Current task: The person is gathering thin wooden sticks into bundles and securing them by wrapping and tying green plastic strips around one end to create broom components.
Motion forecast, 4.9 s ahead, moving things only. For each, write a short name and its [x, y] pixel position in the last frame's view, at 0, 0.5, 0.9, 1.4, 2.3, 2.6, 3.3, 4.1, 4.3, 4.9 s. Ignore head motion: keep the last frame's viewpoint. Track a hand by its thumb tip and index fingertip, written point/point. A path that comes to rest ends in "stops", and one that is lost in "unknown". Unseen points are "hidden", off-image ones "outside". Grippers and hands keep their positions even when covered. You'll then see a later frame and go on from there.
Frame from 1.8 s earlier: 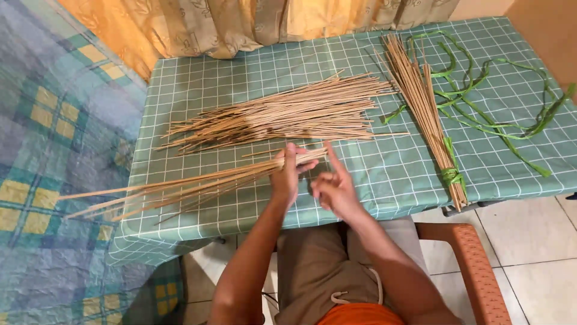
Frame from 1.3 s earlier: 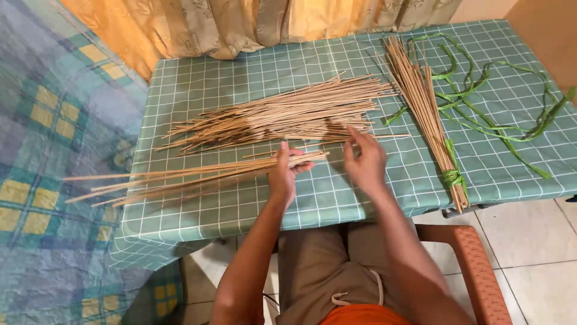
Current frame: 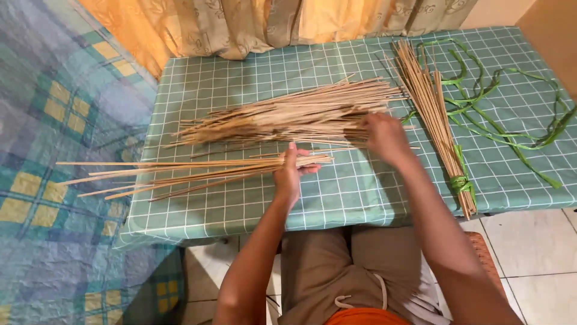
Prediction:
untied bundle of thin wooden sticks: [216, 172] [215, 178] [216, 172] [216, 177] [220, 178] [221, 177] [234, 172] [239, 174] [240, 172] [235, 167]
thin wooden stick: [316, 126] [375, 121] [310, 152] [267, 162] [253, 167] [249, 167] hidden hidden hidden hidden
left hand: [290, 144]/[306, 154] [284, 144]/[301, 146] [300, 147]/[312, 146] [289, 146]/[301, 150] [292, 148]/[305, 152] [295, 148]/[308, 153] [292, 151]/[311, 158] [305, 150]/[320, 156] [303, 151]/[314, 154] [302, 149]/[324, 165]
right hand: [366, 135]/[362, 123] [403, 114]/[417, 117] [340, 147]/[347, 137] [367, 154]/[402, 122] [347, 169]/[363, 139] [350, 166]/[371, 147] [345, 162]/[349, 152] [343, 173]/[347, 155] [340, 172]/[344, 156] [336, 169]/[340, 166]

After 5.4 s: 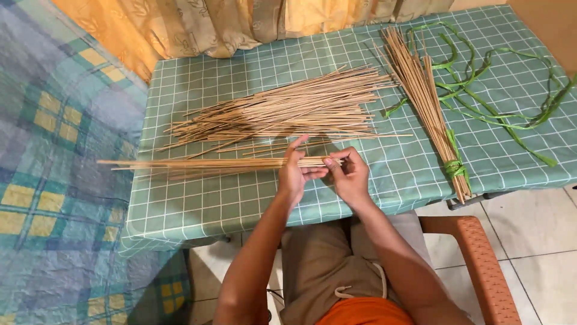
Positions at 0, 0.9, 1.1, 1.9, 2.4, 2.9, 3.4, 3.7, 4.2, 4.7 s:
untied bundle of thin wooden sticks: [230, 165] [219, 169] [216, 166] [213, 166] [220, 159] [212, 174] stops
thin wooden stick: hidden hidden hidden [310, 117] [288, 154] [284, 147] [285, 150] [267, 154] [265, 155] [256, 160]
left hand: [301, 154]/[307, 136] [289, 142]/[305, 141] [290, 143]/[306, 148] [289, 143]/[310, 144] [306, 147]/[314, 150] [280, 139]/[291, 142] [281, 139]/[293, 144] [281, 139]/[293, 145] [282, 141]/[291, 142] [284, 141]/[295, 146]
right hand: [327, 160]/[332, 158] [327, 133]/[326, 123] [327, 129]/[326, 125] [375, 105]/[369, 102] [341, 156]/[334, 151] [371, 142]/[392, 114] [376, 142]/[416, 116] [371, 144]/[393, 120] [365, 149]/[376, 125] [353, 158]/[366, 127]

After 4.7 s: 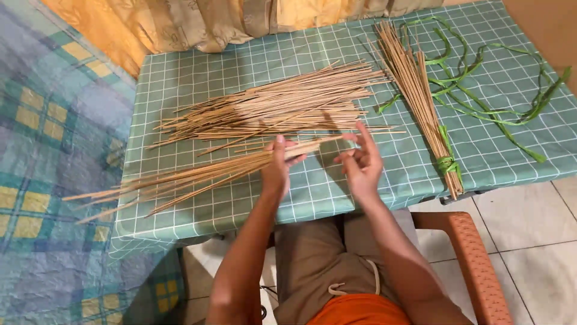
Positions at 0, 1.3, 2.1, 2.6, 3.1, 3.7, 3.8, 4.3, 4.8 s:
untied bundle of thin wooden sticks: [207, 172] [214, 169] [213, 173] [210, 167] [212, 166] [214, 163] [214, 163] [209, 173] [207, 171]
few thin wooden sticks: hidden hidden hidden [301, 140] [303, 139] [325, 130] [325, 128] [313, 111] [299, 141]
left hand: [277, 139]/[288, 143] [285, 141]/[306, 152] [282, 139]/[309, 140] [279, 137]/[294, 129] [273, 137]/[294, 129] [271, 137]/[299, 131] [273, 137]/[302, 134] [273, 139]/[295, 128] [279, 140]/[303, 131]
right hand: [347, 155]/[360, 124] [328, 157]/[324, 152] [330, 156]/[324, 151] [360, 144]/[352, 134] [361, 146]/[357, 136] [396, 139]/[390, 136] [396, 137]/[393, 135] [395, 136]/[390, 138] [361, 148]/[359, 144]

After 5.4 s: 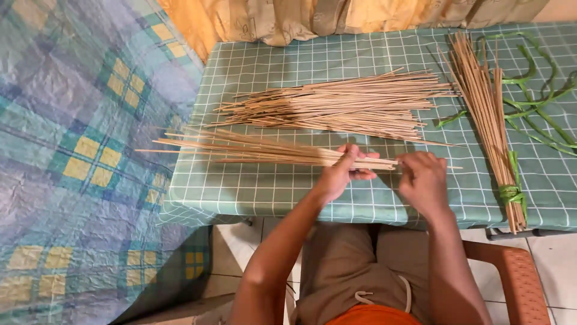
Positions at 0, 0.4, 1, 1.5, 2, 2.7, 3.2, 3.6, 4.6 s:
untied bundle of thin wooden sticks: [275, 153] [262, 155] [259, 155] [260, 156] [261, 155] [266, 155] [262, 144] [262, 138] [254, 139]
left hand: [352, 147]/[362, 156] [350, 145]/[361, 137] [338, 141]/[346, 132] [345, 146]/[354, 137] [344, 146]/[354, 136] [349, 145]/[363, 138] [349, 143]/[367, 143] [344, 151]/[359, 140] [337, 145]/[345, 148]
right hand: [407, 168]/[398, 160] [401, 162]/[401, 155] [434, 154]/[436, 147] [392, 168]/[391, 156] [383, 170]/[382, 155] [379, 164]/[381, 159] [380, 165]/[380, 161] [383, 132]/[385, 127] [406, 125]/[419, 125]

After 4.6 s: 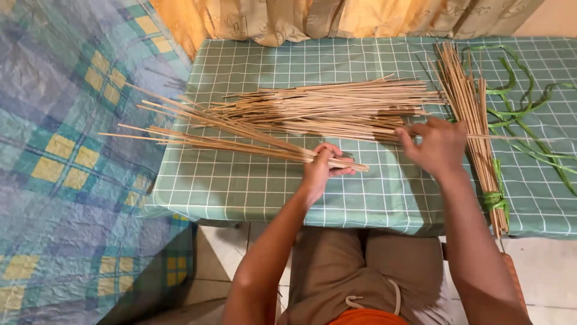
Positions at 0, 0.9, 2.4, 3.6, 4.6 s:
untied bundle of thin wooden sticks: [245, 142] [243, 151] [247, 159] [246, 156] [240, 153]
thin wooden stick: [388, 135] [324, 148] [336, 149] hidden hidden
left hand: [330, 149]/[338, 153] [334, 141]/[354, 146] [329, 141]/[338, 144] [332, 145]/[342, 153] [329, 140]/[342, 147]
right hand: [399, 131]/[411, 132] [356, 156]/[357, 146] [421, 162]/[457, 141] [379, 128]/[378, 122] [371, 120]/[369, 112]

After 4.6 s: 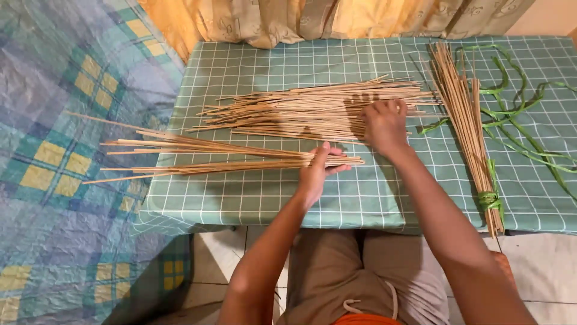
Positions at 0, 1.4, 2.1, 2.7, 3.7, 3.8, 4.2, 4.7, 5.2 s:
untied bundle of thin wooden sticks: [234, 158] [234, 161] [236, 161] [236, 163] [235, 160] [232, 161] [231, 166] [234, 172] [232, 170]
few thin wooden sticks: hidden hidden hidden hidden [337, 100] [348, 98] [363, 111] [346, 147] [329, 152]
left hand: [324, 144]/[337, 151] [313, 142]/[325, 149] [322, 144]/[332, 148] [323, 144]/[334, 148] [321, 142]/[332, 147] [320, 141]/[332, 148] [318, 142]/[331, 138] [335, 151]/[340, 139] [325, 147]/[332, 147]
right hand: [366, 123]/[364, 115] [430, 160]/[476, 139] [362, 174]/[383, 141] [372, 166]/[387, 133] [370, 114]/[363, 107] [376, 107]/[368, 100] [385, 117]/[377, 112] [370, 155]/[360, 148] [358, 149]/[364, 129]

